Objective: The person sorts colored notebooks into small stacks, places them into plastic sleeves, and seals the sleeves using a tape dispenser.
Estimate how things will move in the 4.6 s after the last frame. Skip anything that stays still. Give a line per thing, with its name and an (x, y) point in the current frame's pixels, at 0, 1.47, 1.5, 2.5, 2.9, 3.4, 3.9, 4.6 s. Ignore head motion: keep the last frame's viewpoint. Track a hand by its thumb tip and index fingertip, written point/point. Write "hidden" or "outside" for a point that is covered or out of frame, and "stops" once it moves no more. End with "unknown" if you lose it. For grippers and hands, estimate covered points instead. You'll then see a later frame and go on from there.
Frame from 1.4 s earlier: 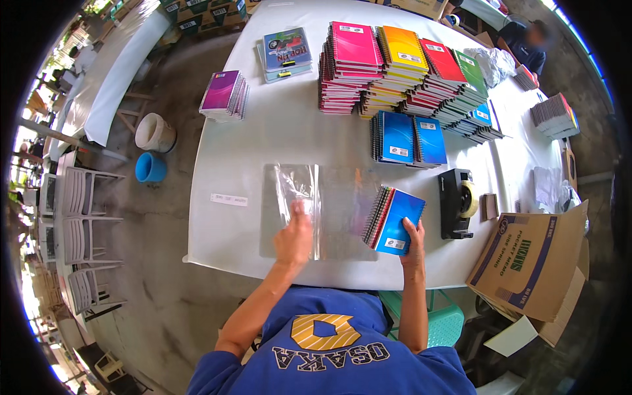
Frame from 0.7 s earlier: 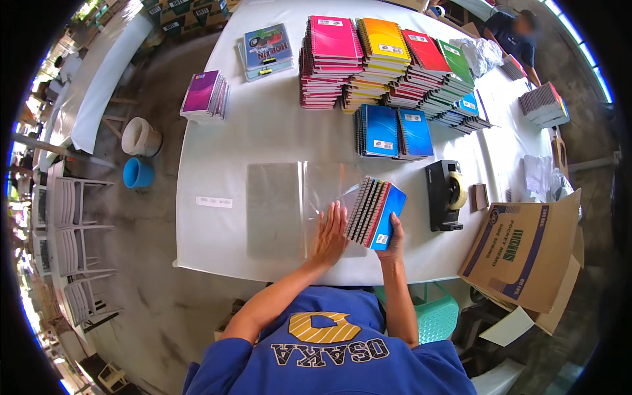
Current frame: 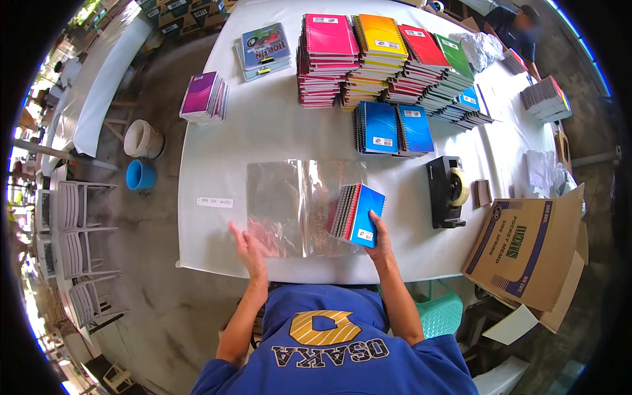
stack of small spiral notebooks with blue top cover: (358, 214) (303, 210) (303, 210) (308, 207) (308, 208) (306, 213) (306, 213) (304, 208)
clear plastic wrapping sheet: (306, 208) (306, 208) (306, 208) (306, 208) (322, 211) (323, 214) (326, 215) (308, 211)
left hand: (244, 232)/(233, 221) (287, 213)/(276, 197) (292, 215)/(280, 197) (298, 212)/(286, 195) (292, 206)/(280, 181) (340, 197)/(362, 182) (349, 200)/(377, 203) (306, 204)/(286, 178)
right hand: (371, 212)/(362, 209) (306, 204)/(316, 199) (307, 205)/(318, 199) (328, 210)/(326, 202) (348, 230)/(359, 224) (349, 232)/(358, 227) (349, 237)/(355, 233) (315, 247)/(312, 245)

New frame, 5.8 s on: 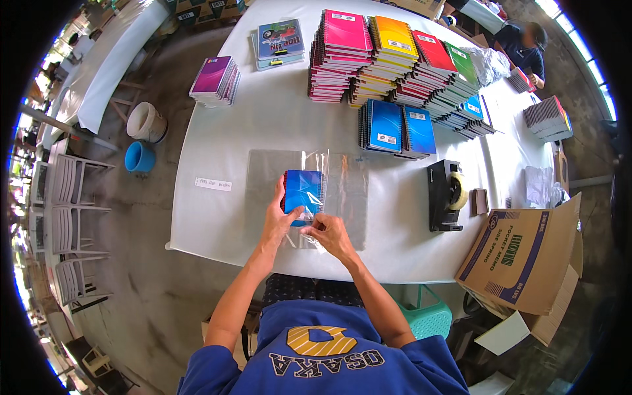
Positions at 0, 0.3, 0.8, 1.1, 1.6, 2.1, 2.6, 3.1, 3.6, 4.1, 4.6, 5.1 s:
clear plastic wrapping sheet: (311, 200) (313, 200) (315, 200) (314, 201) (310, 199) (310, 199) (297, 201) (298, 197) (299, 195) (304, 200) stops
left hand: (307, 207)/(284, 177) (295, 206)/(281, 179) (293, 204)/(282, 176) (293, 204)/(281, 178) (291, 205)/(291, 183) (290, 207)/(293, 182) (263, 232)/(258, 212) (291, 249)/(300, 228) (269, 201)/(281, 174) (295, 194)/(313, 189) (290, 198)/(310, 192) (297, 197)/(316, 188)
right hand: (299, 229)/(317, 232) (331, 222)/(340, 231) (323, 234)/(319, 227) (326, 230)/(335, 203) (377, 212)/(377, 194) (312, 212)/(300, 200) (309, 212)/(302, 201) (277, 210)/(291, 208) (293, 221)/(296, 219) (312, 211)/(310, 205) (324, 222)/(306, 204) (322, 228)/(299, 209)

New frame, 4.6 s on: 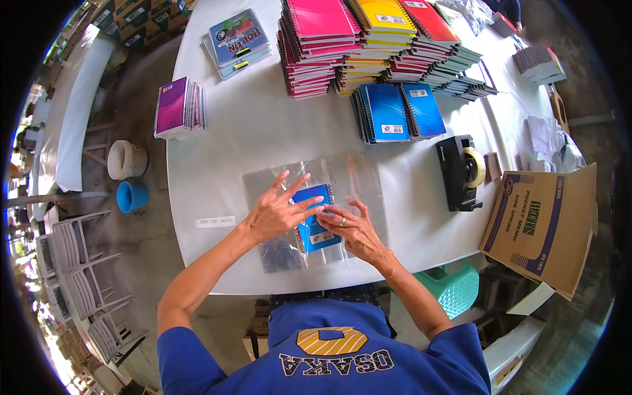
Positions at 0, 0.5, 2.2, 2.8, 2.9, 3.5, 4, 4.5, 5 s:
left hand: (301, 218)/(321, 208) (308, 214)/(326, 200) (307, 209)/(337, 152) (295, 180)/(314, 147) (286, 158)/(289, 134) (305, 218)/(289, 197) (312, 244)/(321, 221) (312, 253)/(305, 232) (315, 246)/(322, 226)
right hand: (342, 231)/(320, 220) (342, 238)/(314, 227) (312, 220)/(321, 213) (331, 212)/(348, 204) (356, 206)/(366, 202) (323, 212)/(334, 189) (337, 242)/(341, 199) (343, 248)/(343, 224) (341, 250)/(340, 222)

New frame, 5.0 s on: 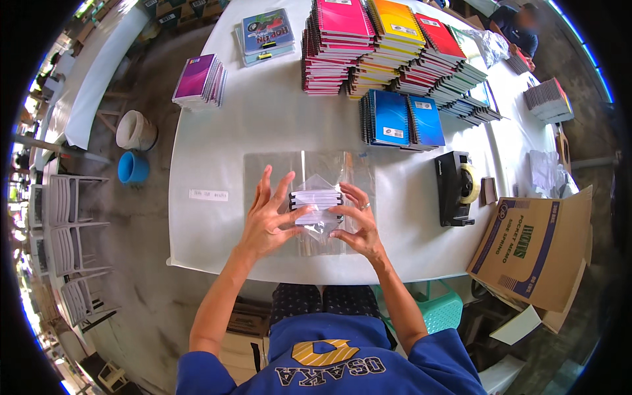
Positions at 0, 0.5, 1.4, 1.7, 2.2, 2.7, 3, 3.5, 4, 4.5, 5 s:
stack of small spiral notebooks with blue top cover: (316, 208) (315, 204) (317, 206) (318, 208) (313, 207) (320, 206) (320, 212) (319, 210) (317, 209) (320, 207) (329, 195)
clear plastic wrapping sheet: (316, 208) (315, 204) (317, 206) (318, 208) (314, 207) (319, 208) (320, 214) (319, 213) (316, 211) (320, 207) (329, 195)
left hand: (301, 232)/(311, 211) (306, 220)/(314, 198) (296, 234)/(314, 196) (294, 228)/(316, 199) (282, 224)/(309, 195) (291, 225)/(317, 197) (299, 226)/(318, 199) (321, 233)/(323, 184) (316, 229)/(314, 170) (296, 223)/(272, 162) (301, 247)/(264, 194)
right hand: (326, 241)/(329, 211) (321, 216)/(327, 208) (336, 214)/(317, 203) (450, 203)/(453, 194) (467, 219)/(464, 222) (383, 225)/(376, 229) (315, 226)/(313, 235) (316, 228)/(314, 236) (342, 230)/(343, 228) (297, 232)/(292, 208) (344, 224)/(334, 175)

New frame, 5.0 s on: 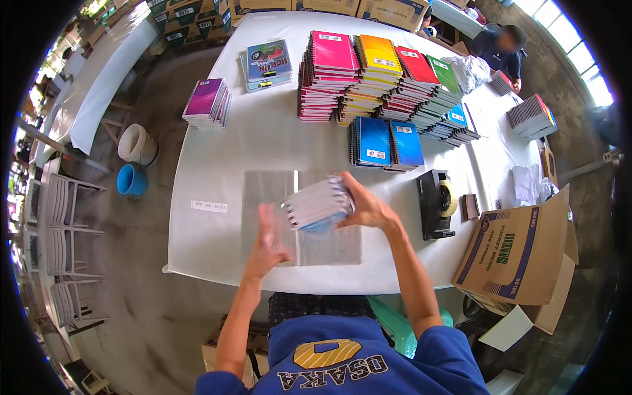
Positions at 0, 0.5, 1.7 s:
stack of small spiral notebooks with blue top cover: (318, 204) (336, 218) (338, 215)
clear plastic wrapping sheet: (318, 204) (336, 219) (338, 215)
left hand: (293, 254)/(261, 206) (331, 233)/(311, 172) (319, 237)/(328, 218)
right hand: (332, 233)/(324, 190) (367, 238)/(358, 211) (349, 236)/(347, 215)

